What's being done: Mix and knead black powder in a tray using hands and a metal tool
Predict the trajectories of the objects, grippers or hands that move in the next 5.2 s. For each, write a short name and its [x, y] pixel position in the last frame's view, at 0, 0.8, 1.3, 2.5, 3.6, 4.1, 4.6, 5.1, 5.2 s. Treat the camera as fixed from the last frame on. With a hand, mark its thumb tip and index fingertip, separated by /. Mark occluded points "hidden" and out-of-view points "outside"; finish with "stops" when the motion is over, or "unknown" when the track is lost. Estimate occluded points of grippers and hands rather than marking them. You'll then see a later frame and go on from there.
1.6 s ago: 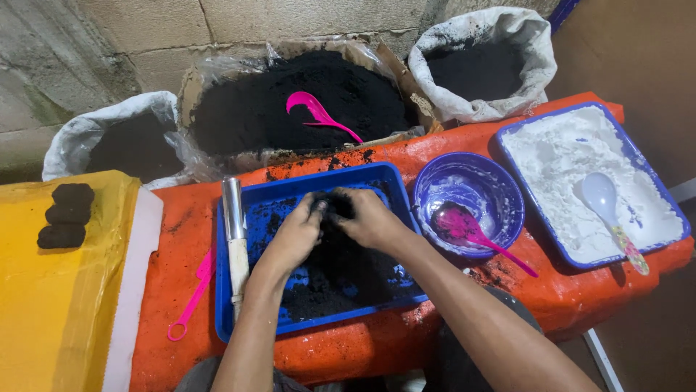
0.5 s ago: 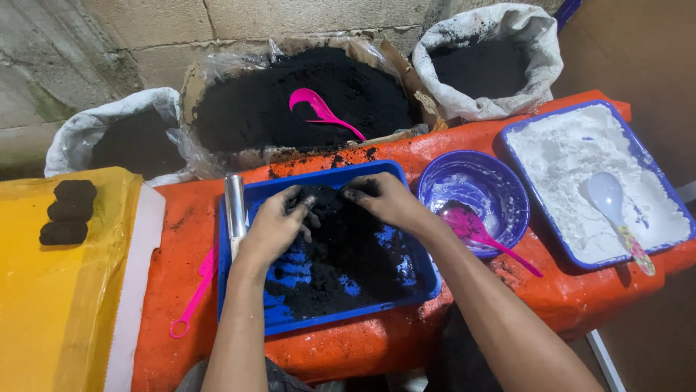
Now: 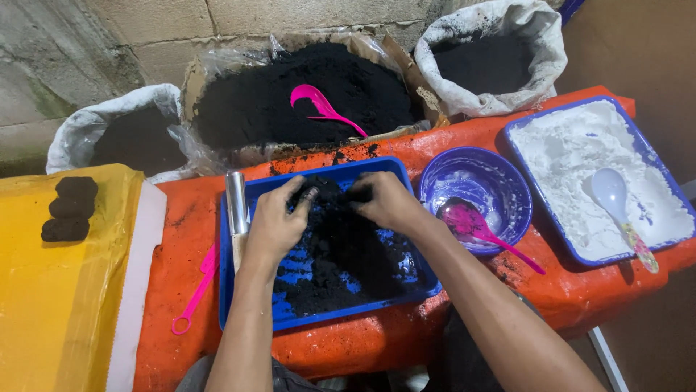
damp black powder mixture: [340, 245] [342, 246] [341, 245] [343, 249] [342, 253] [342, 250] [353, 250] [364, 253] [367, 252]
left hand: [309, 193]/[310, 194] [316, 195]/[322, 193] [309, 181]/[317, 179] [327, 226]/[327, 224] [330, 237]/[328, 208] [321, 196]/[314, 194] [348, 255]/[332, 213] [354, 249]/[348, 220] [357, 248]/[354, 226]
right hand: [350, 209]/[341, 196] [335, 190]/[332, 183] [346, 171]/[341, 171] [362, 200]/[356, 180] [345, 224]/[353, 215] [346, 215]/[339, 200] [355, 188]/[356, 145] [348, 191]/[351, 149] [348, 198]/[348, 159]

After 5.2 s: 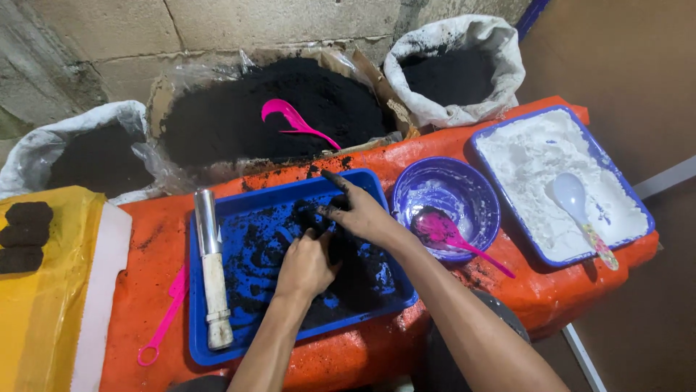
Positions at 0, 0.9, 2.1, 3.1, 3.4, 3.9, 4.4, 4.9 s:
damp black powder mixture: [343, 267] [334, 269] [290, 271] [305, 280] [302, 279] [296, 280] [297, 277] [304, 286]
left hand: [333, 263]/[329, 240] [316, 249]/[312, 230] [277, 253]/[272, 227] [261, 232]/[264, 196] [261, 235]/[270, 199] [251, 221]/[259, 189] stops
right hand: [321, 213]/[319, 174] [333, 216]/[335, 202] [286, 301]/[283, 240] [256, 235]/[263, 229] [255, 241]/[260, 222] [316, 291]/[301, 253] [310, 278]/[306, 260] [292, 283]/[299, 273]

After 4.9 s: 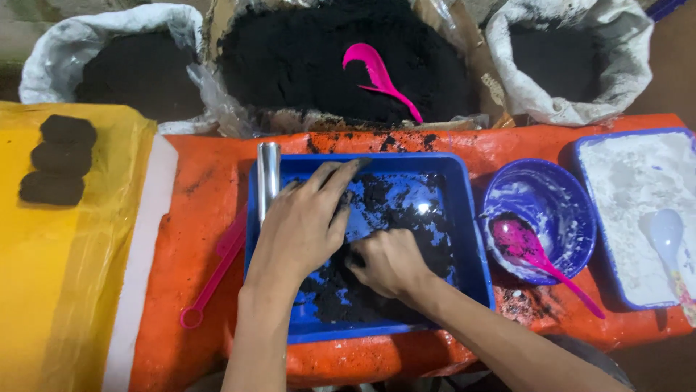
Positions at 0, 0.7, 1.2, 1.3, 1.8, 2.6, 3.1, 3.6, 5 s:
damp black powder mixture: [364, 272] [369, 266] [368, 273] [377, 280] [377, 270] [374, 264] [377, 273] [371, 261] [362, 251]
left hand: [345, 207]/[362, 163] [345, 209]/[368, 160] [364, 220]/[379, 184] [365, 221]/[381, 183] [365, 214]/[377, 177] [359, 209]/[376, 175] [359, 208]/[371, 167] [351, 219]/[351, 184] [432, 232]/[430, 205]
right hand: [352, 267]/[360, 257] [346, 213]/[360, 217] [360, 261]/[366, 246] [361, 258]/[369, 246] [347, 223]/[364, 228] [341, 275]/[365, 270] [322, 235]/[339, 234] [334, 205]/[343, 202] [440, 135]/[431, 148]

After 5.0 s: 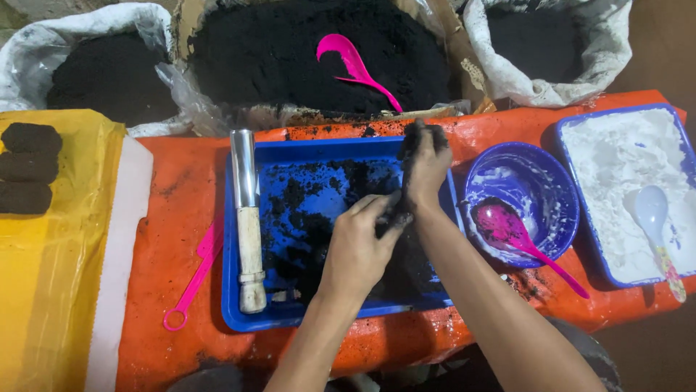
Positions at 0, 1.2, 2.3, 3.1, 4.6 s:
blue plastic mixing tray: [343, 232] [343, 232] [343, 255] [347, 249] [353, 254]
damp black powder mixture: [343, 245] [350, 258] [365, 273] [372, 264] [359, 259]
left hand: [407, 222]/[404, 195] [298, 208]/[291, 207] [320, 257]/[306, 227] [356, 272]/[322, 249] [310, 252]/[303, 224]
right hand: [416, 124]/[409, 138] [355, 210]/[341, 192] [436, 327]/[442, 276] [409, 326]/[400, 284] [336, 294]/[330, 291]

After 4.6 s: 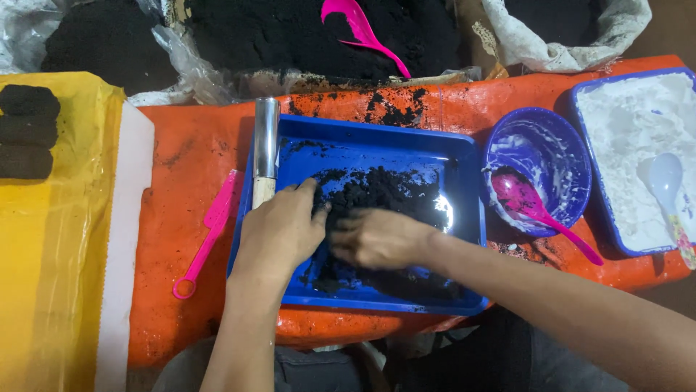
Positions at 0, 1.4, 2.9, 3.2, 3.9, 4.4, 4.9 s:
damp black powder mixture: [370, 223] [363, 220] [370, 225] [363, 226] [361, 226] [350, 224] [358, 221]
left hand: [321, 214]/[313, 188] [306, 148]/[293, 147] [321, 173]/[312, 159] [319, 175]/[313, 165] [309, 155]/[300, 145] [284, 144]/[271, 131] [268, 148]/[256, 136]
right hand: [347, 258]/[341, 255] [334, 243]/[320, 198] [376, 246]/[389, 191] [353, 228]/[356, 206] [345, 163]/[348, 152] [325, 215]/[321, 188] [298, 236]/[306, 224]

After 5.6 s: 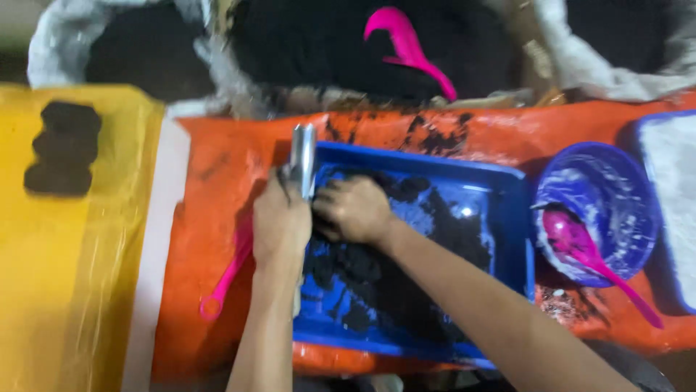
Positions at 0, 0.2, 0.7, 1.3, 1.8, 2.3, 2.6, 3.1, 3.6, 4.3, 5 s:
blue plastic mixing tray: [405, 253] [410, 252] [403, 253] [401, 257] [396, 244] [388, 245] [391, 250] [390, 244] [399, 247] [396, 267] [395, 267]
metal tube tool with wooden handle: [299, 216] [303, 217] [303, 211] [298, 216] [294, 212] [290, 214] [290, 220] [297, 213] [295, 217] [267, 193] [272, 197]
damp black powder mixture: [386, 261] [391, 258] [394, 261] [412, 263] [383, 251] [386, 250] [386, 246] [399, 236] [387, 244] [401, 238] [404, 235]
left hand: [287, 179]/[287, 175] [288, 176]/[284, 176] [283, 171]/[284, 186] [281, 172]/[279, 189] [273, 178]/[269, 188] [269, 185]/[266, 185] [271, 183]/[275, 188] [273, 180]/[263, 178] [320, 190]/[279, 173] [266, 159]/[263, 168] [269, 164]/[266, 171]
right hand: [319, 221]/[323, 211] [320, 197]/[329, 192] [365, 257]/[361, 221] [323, 286]/[328, 266] [352, 246]/[348, 212] [365, 281]/[345, 260] [352, 206]/[357, 181] [425, 178]/[425, 164] [337, 210]/[338, 174] [396, 335]/[364, 326] [487, 314]/[461, 318]

